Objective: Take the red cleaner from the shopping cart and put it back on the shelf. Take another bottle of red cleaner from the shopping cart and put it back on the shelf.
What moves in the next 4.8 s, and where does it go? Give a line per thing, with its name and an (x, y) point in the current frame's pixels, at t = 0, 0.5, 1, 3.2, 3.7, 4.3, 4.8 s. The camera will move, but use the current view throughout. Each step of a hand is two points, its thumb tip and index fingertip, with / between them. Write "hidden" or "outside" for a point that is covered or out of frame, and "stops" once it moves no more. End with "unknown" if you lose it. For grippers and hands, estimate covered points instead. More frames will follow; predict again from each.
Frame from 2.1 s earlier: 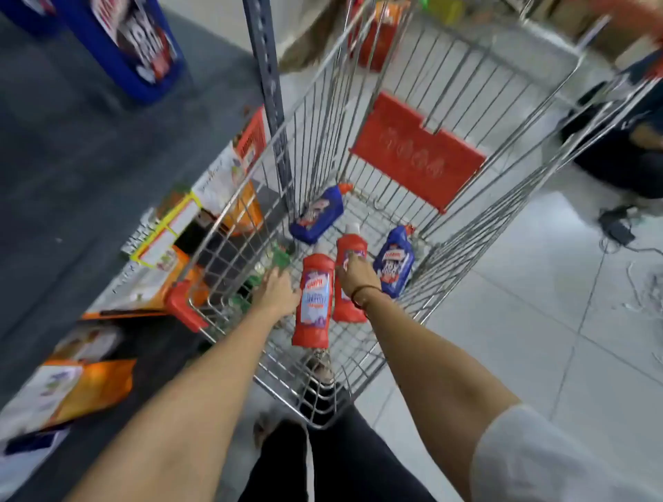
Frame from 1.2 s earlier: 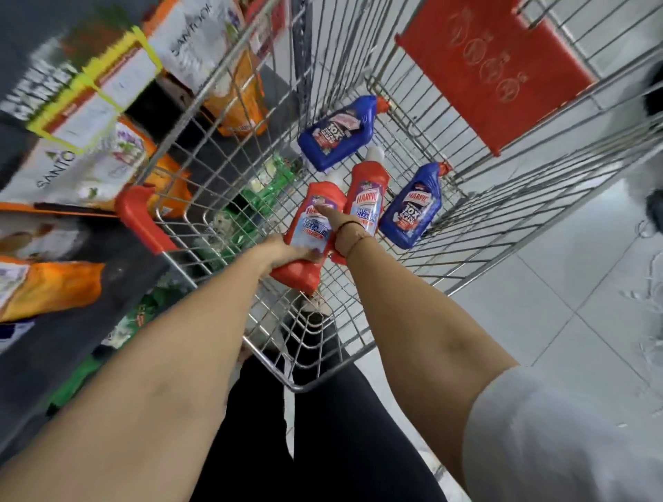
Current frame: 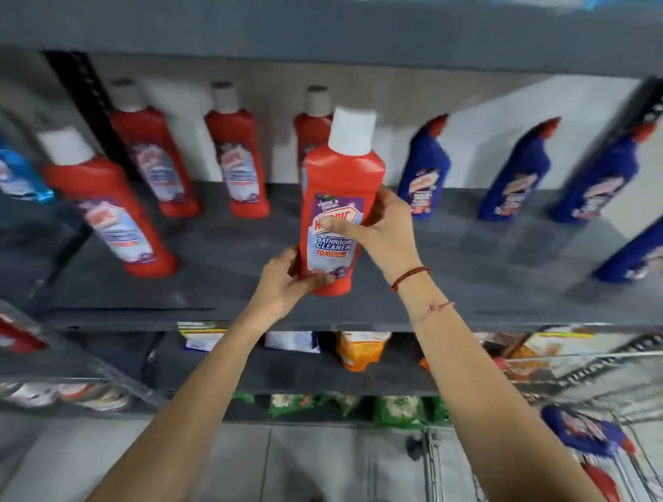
red Harpic cleaner bottle: (338, 212) (207, 205) (203, 217) stops
red Harpic cleaner bottle: (602, 482) (602, 482) (602, 482) (570, 485) (636, 387) (438, 205) (310, 213)
left hand: (332, 278)/(320, 252) (225, 262)/(218, 240) (233, 276)/(208, 261) outside (572, 426)/(584, 403) (427, 277)/(404, 241) (318, 276)/(307, 245)
right hand: (324, 227)/(343, 201) (194, 218)/(215, 191) (255, 216)/(273, 199) (562, 461)/(567, 471) (617, 381)/(618, 380) (409, 226)/(438, 212) (297, 235)/(323, 216)

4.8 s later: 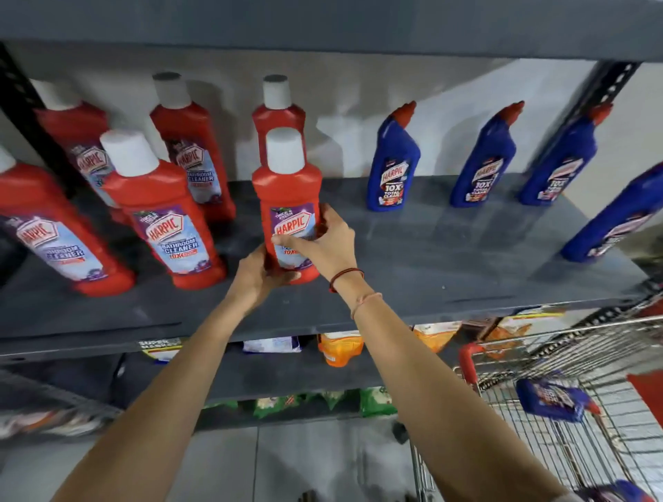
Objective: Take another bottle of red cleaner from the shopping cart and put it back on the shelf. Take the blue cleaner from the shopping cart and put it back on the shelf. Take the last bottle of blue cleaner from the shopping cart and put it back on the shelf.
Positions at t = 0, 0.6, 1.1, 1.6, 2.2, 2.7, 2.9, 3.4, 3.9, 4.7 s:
red Harpic cleaner bottle: (289, 214) (296, 231) stops
blue Harpic cleaner bottle: (554, 398) (554, 398) (554, 398) (554, 398) (551, 404) (572, 406) (606, 380) (486, 220) (373, 216) (330, 229)
left hand: (302, 280)/(288, 247) (398, 335)/(392, 311) (567, 403)/(568, 383) (545, 415)/(547, 388) (538, 427)/(523, 387) (587, 441)/(543, 392) (615, 414)/(603, 388) (502, 277)/(476, 248) (399, 250)/(372, 238) (560, 381)/(551, 358)
right hand: (276, 240)/(303, 216) (448, 268)/(461, 261) (586, 397)/(592, 410) (566, 412)/(571, 421) (551, 403)/(546, 413) (580, 410)/(579, 413) (618, 390)/(604, 384) (516, 256)/(520, 235) (398, 236)/(402, 220) (609, 353)/(619, 356)

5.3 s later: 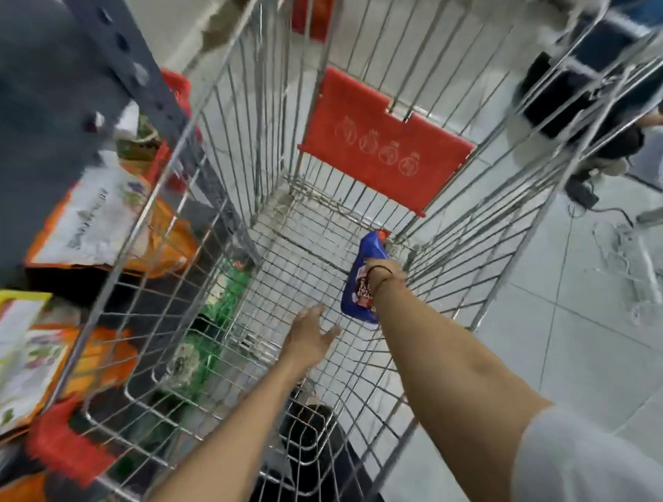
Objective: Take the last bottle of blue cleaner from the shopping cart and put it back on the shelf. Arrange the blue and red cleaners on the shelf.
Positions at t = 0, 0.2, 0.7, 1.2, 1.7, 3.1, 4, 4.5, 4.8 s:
blue Harpic cleaner bottle: (365, 279) (365, 279) (314, 269) (23, 200) hidden hidden hidden hidden hidden
left hand: (343, 324)/(326, 305) (351, 301)/(341, 296) (318, 304)/(311, 295) (129, 346)/(64, 263) unknown
right hand: (363, 262)/(373, 266) (361, 257)/(371, 266) (299, 258)/(314, 271) (31, 247)/(76, 183) unknown

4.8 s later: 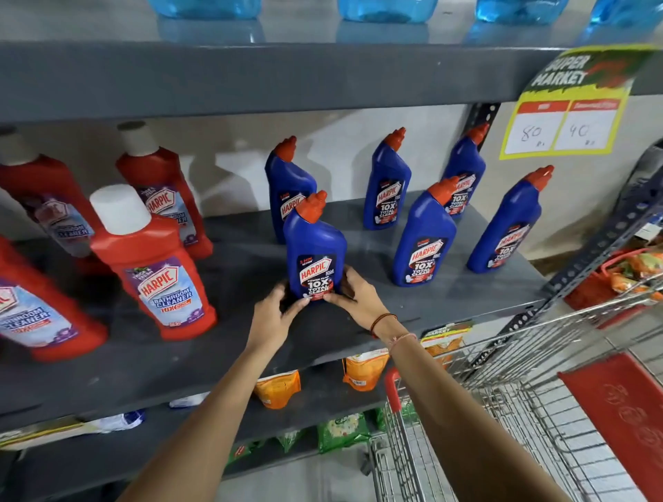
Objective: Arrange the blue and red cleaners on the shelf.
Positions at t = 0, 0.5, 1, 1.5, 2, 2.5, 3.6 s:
red Harpic cleaner bottle: (31, 307) (31, 307) (31, 307) (31, 307) (31, 307) (31, 307) (40, 280)
red Harpic cleaner bottle: (155, 272) (155, 272) (155, 272) (155, 272) (166, 260) (173, 262) (173, 262)
left hand: (308, 298)/(297, 281) (310, 298)/(300, 283) (295, 299)/(282, 280) (177, 339)/(158, 312) (172, 323)/(169, 303) (103, 361)/(104, 350) (53, 353)/(43, 325)
right hand: (324, 297)/(333, 267) (327, 297)/(336, 270) (334, 296)/(351, 277) (204, 329)/(224, 295) (188, 323)/(206, 292) (173, 340)/(181, 334) (67, 347)/(97, 312)

